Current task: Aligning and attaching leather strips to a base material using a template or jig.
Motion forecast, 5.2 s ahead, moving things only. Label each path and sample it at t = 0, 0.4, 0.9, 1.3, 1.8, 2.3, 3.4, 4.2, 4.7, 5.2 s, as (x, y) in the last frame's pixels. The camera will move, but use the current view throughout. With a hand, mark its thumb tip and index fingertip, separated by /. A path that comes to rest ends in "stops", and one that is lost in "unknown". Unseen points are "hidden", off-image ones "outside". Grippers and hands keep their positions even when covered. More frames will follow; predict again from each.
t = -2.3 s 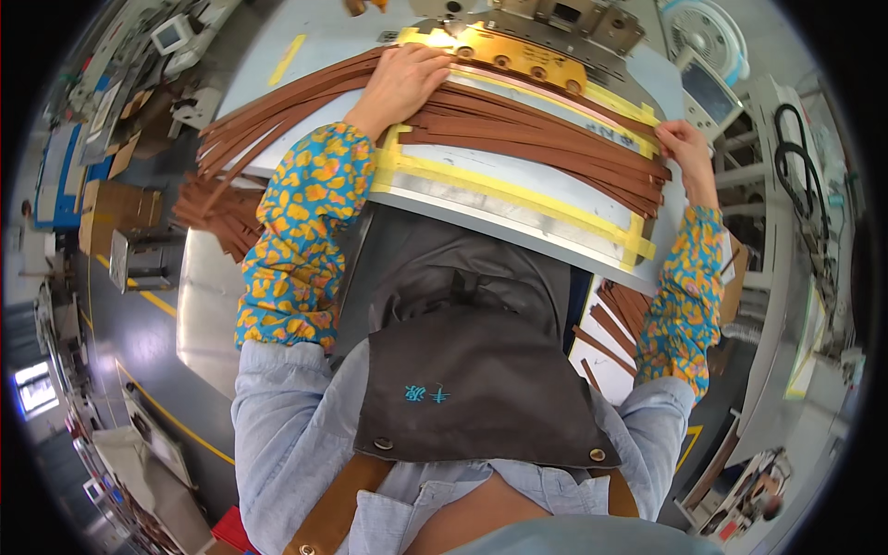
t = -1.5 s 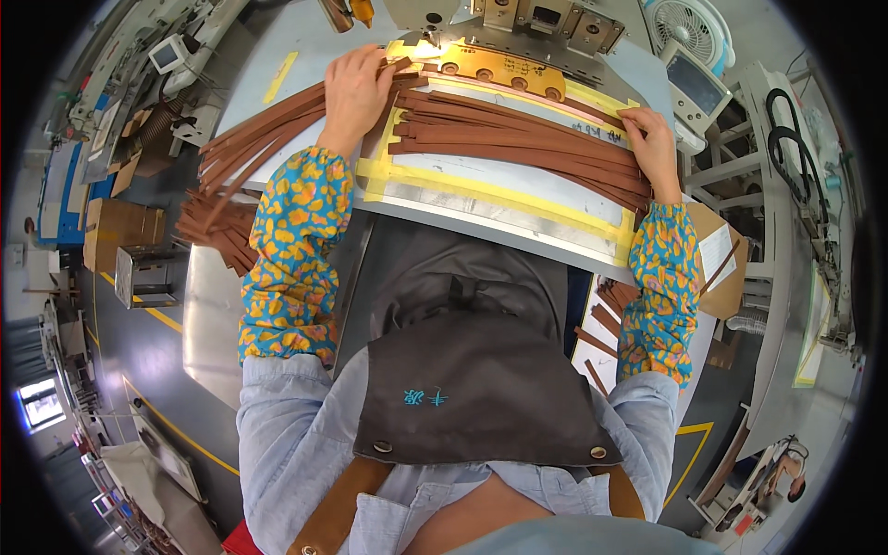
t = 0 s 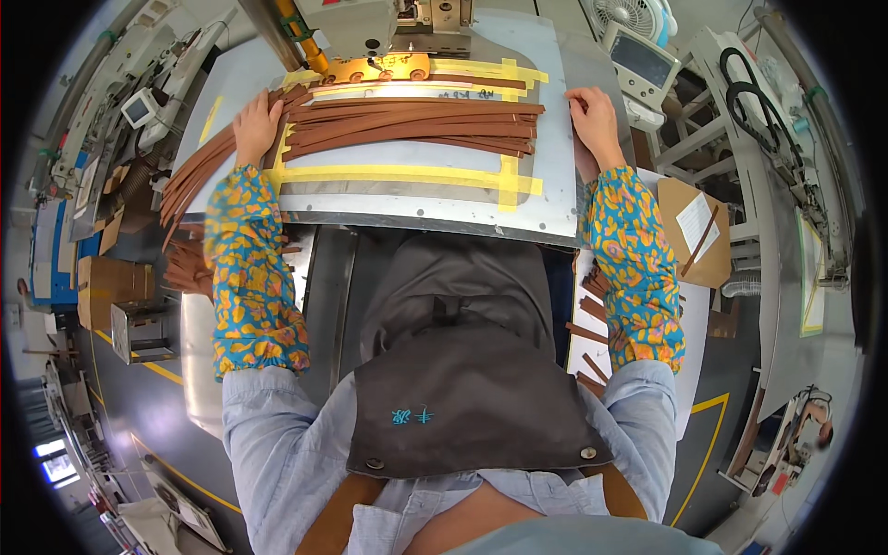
brown leather strip: (423, 78) (423, 78) (423, 78) (423, 78) (455, 83) stops
left hand: (280, 102)/(265, 88) (279, 103)/(266, 89) (301, 110)/(287, 92) (366, 81)/(376, 67) (355, 87)/(353, 86) stops
right hand: (574, 100)/(569, 96) (573, 102)/(568, 97) (586, 87)/(580, 81) (608, 100)/(604, 93) (575, 96)/(571, 88) (576, 95)/(574, 91) stops

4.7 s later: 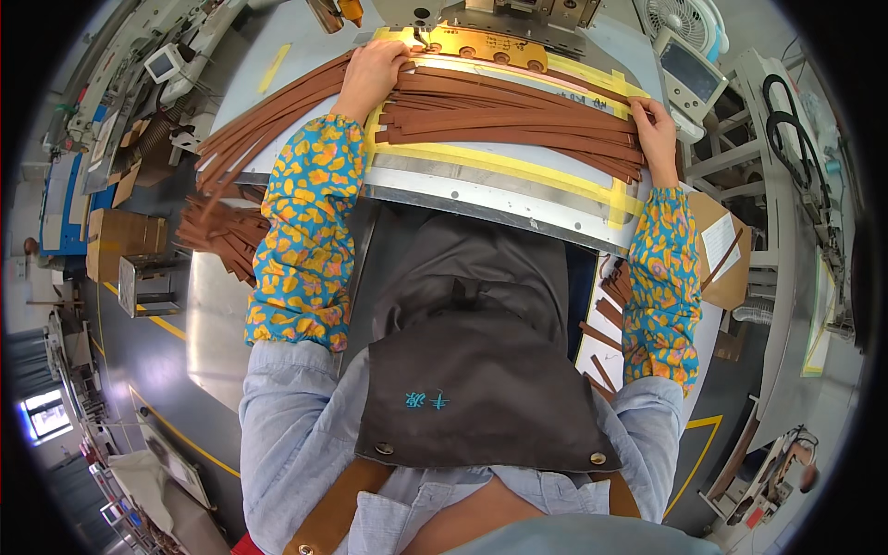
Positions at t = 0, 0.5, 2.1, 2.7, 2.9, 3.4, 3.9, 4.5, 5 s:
brown leather strip: (524, 71) (523, 71) (268, 96) hidden hidden hidden hidden hidden hidden
brown leather strip: hidden hidden (554, 132) (535, 85) (524, 82) (516, 76) (516, 77) (509, 80) (523, 77)
left hand: (405, 56)/(404, 55) (404, 55)/(403, 55) (285, 87)/(293, 96) (418, 77)/(414, 70) (411, 76)/(407, 70) (421, 74)/(422, 58) (423, 74)/(423, 60) (400, 71)/(400, 61) (337, 72)/(321, 63)
right hand: (633, 102)/(631, 100) (632, 103)/(631, 100) (682, 163)/(683, 165) (685, 140)/(686, 141) (661, 117)/(663, 119) (640, 100)/(644, 103) (635, 99)/(639, 95) (603, 107)/(594, 101) (633, 106)/(626, 99)

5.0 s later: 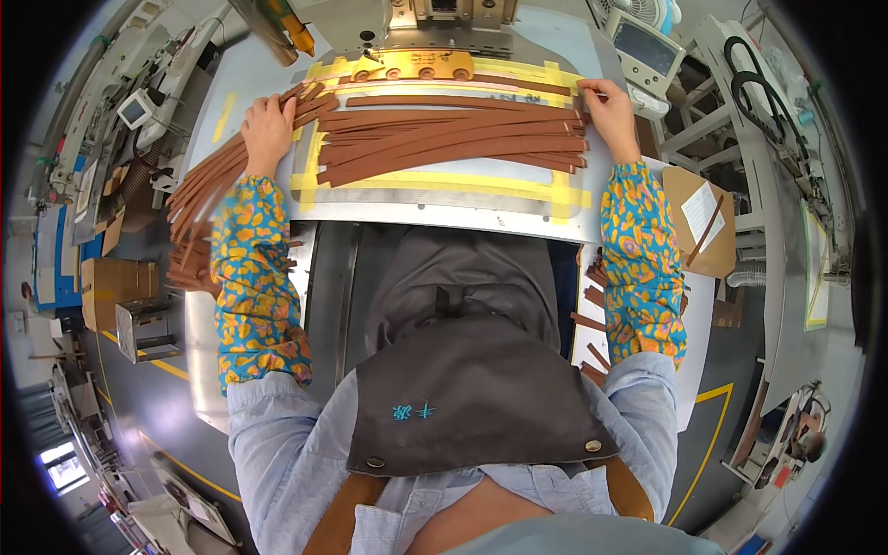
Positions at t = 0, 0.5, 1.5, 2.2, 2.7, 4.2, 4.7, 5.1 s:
left hand: (293, 101)/(277, 94) (261, 101)/(250, 99) (265, 104)/(253, 103) (304, 97)/(295, 83) (369, 73)/(374, 68) (357, 80)/(357, 80) stops

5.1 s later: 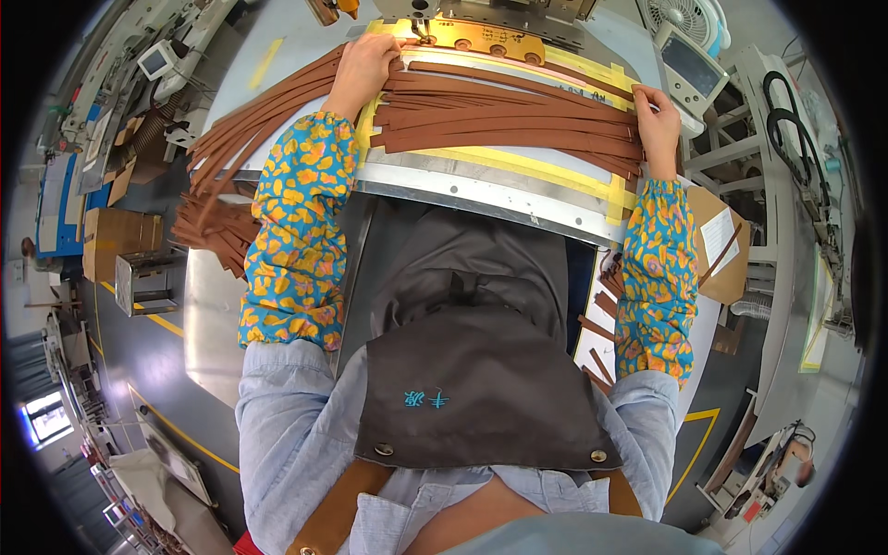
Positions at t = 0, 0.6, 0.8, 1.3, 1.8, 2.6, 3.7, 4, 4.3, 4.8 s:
brown leather strip: (522, 61) (520, 60) (521, 60) (521, 61) (502, 74) (298, 61) hidden hidden hidden hidden
brown leather strip: hidden hidden hidden hidden hidden (523, 106) (515, 64) (517, 68) (501, 63) (487, 65)
left hand: (395, 49)/(394, 51) (395, 49)/(394, 50) (395, 49)/(394, 50) (394, 46)/(393, 46) (360, 52)/(345, 53) (318, 83)/(323, 83) (398, 62)/(405, 49) (396, 65)/(403, 52) (396, 63)/(403, 51) (363, 63)/(335, 48)
right hand: (638, 91)/(635, 86) (637, 91)/(634, 87) (637, 90)/(634, 86) (636, 96)/(634, 85) (621, 111)/(627, 109) (639, 143)/(634, 128) (649, 99)/(643, 100) (628, 94)/(627, 92) (603, 98)/(595, 92) (603, 101)/(597, 92)

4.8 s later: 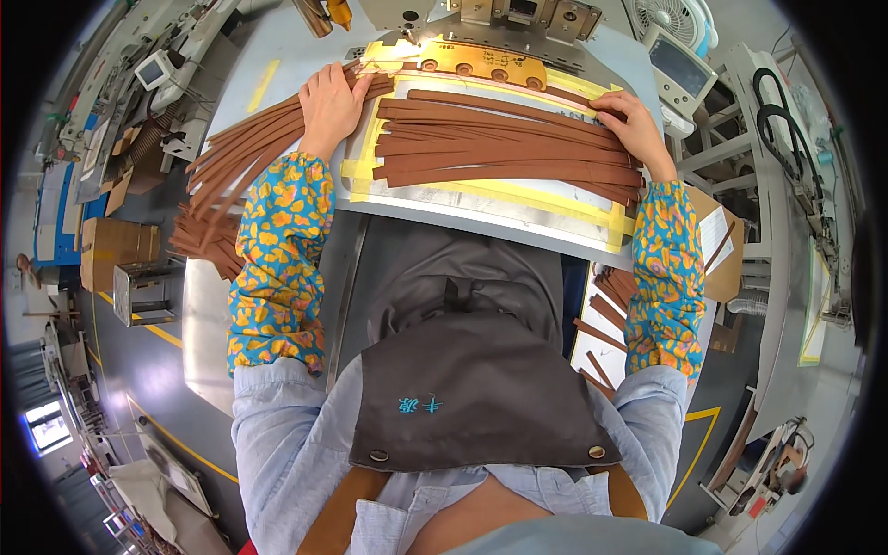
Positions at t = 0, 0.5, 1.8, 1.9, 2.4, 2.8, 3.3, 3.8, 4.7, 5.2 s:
brown leather strip: (493, 82) (510, 83) (510, 83) (510, 83) (510, 83) (523, 84) (529, 77) stops
left hand: (366, 77)/(336, 61) (336, 72)/(313, 62) (327, 73)/(304, 63) (325, 73)/(303, 65) (360, 69)/(349, 51) (413, 56)/(426, 46) (406, 64)/(405, 66) stops
right hand: (601, 112)/(595, 103) (637, 118)/(633, 112) (645, 126)/(640, 119) (643, 124)/(638, 118) (641, 107)/(635, 100) (621, 102)/(614, 99) (621, 104)/(618, 98) (629, 105)/(626, 100) (629, 104)/(626, 100) unknown

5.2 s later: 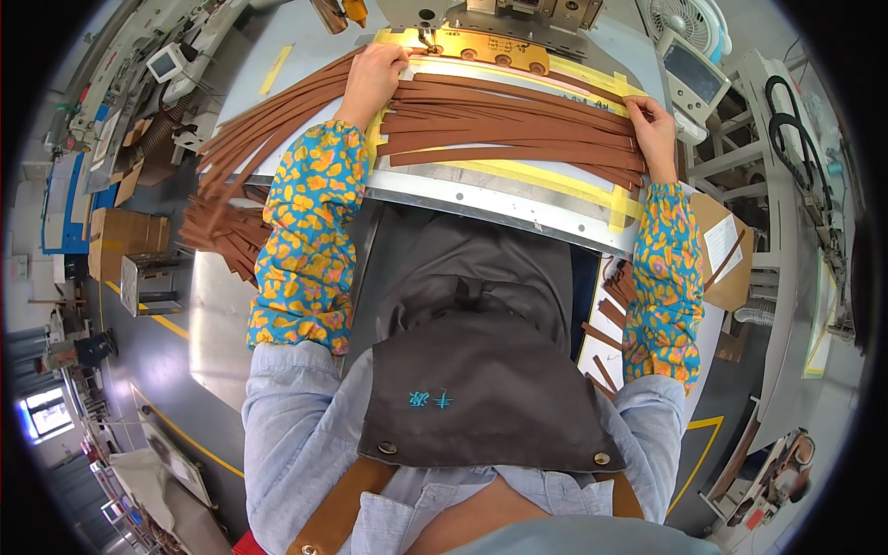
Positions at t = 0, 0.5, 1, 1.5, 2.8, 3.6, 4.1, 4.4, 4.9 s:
brown leather strip: (524, 71) (524, 71) (522, 71) (522, 70) (301, 74) hidden hidden hidden hidden
brown leather strip: hidden hidden hidden hidden (527, 121) (541, 95) (531, 80) (513, 77) (511, 83)
left hand: (404, 59)/(402, 61) (402, 58)/(401, 59) (403, 59)/(401, 61) (399, 57)/(398, 56) (334, 92)/(334, 87) (402, 72)/(401, 68) (409, 77)/(415, 62) (402, 75)/(408, 61) (384, 67)/(366, 46)

